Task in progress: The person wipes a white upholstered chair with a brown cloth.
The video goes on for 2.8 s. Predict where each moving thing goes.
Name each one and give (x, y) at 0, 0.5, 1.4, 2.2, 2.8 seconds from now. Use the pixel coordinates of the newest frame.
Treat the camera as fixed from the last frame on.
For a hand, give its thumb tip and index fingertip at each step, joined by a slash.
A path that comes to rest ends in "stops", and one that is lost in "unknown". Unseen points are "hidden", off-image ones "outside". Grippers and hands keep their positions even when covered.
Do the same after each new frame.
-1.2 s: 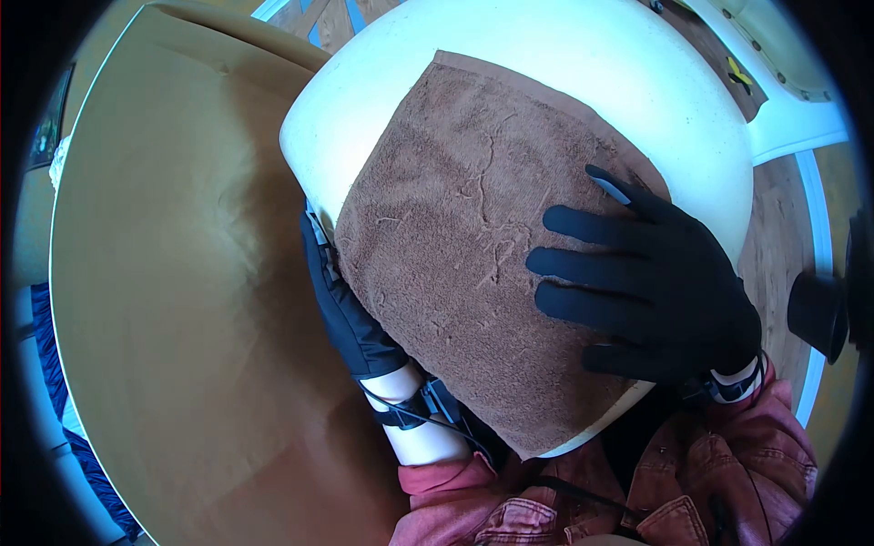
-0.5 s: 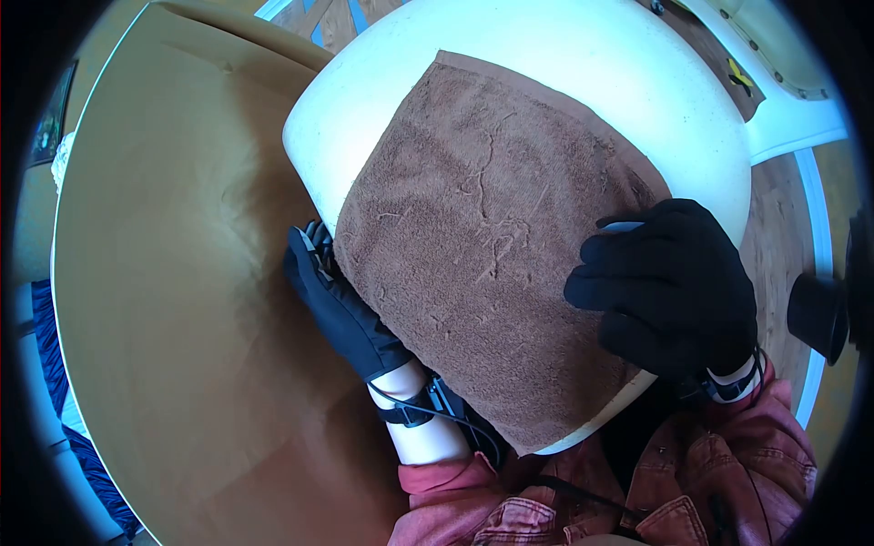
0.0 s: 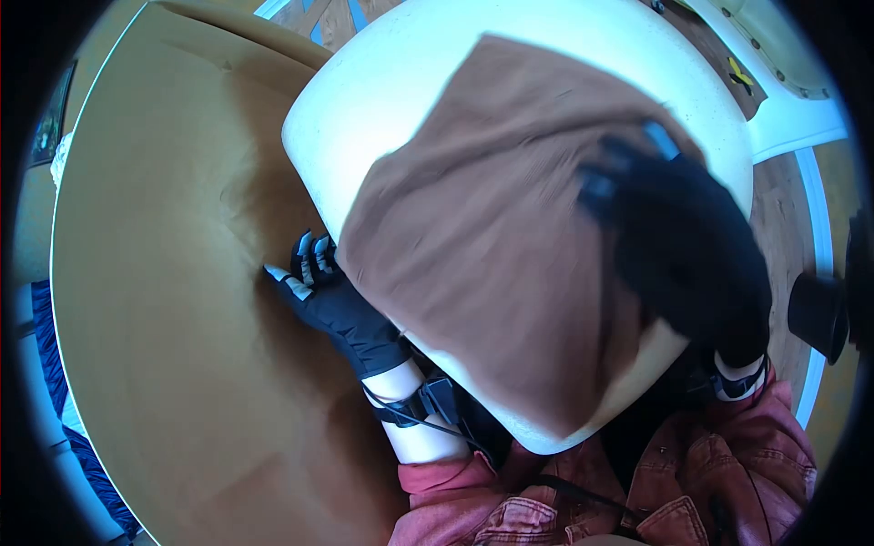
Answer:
brown cloth: (519, 229) (521, 222) (627, 101) (592, 166) (699, 82)
left hand: (277, 268)/(309, 242) (267, 284)/(283, 225) (405, 118)/(421, 100) (515, 207)/(509, 189) (558, 284)/(545, 268)
right hand: (633, 278)/(598, 226) (600, 320)/(567, 261) (732, 208)/(705, 152) (659, 313)/(639, 257) (767, 128)/(750, 86)

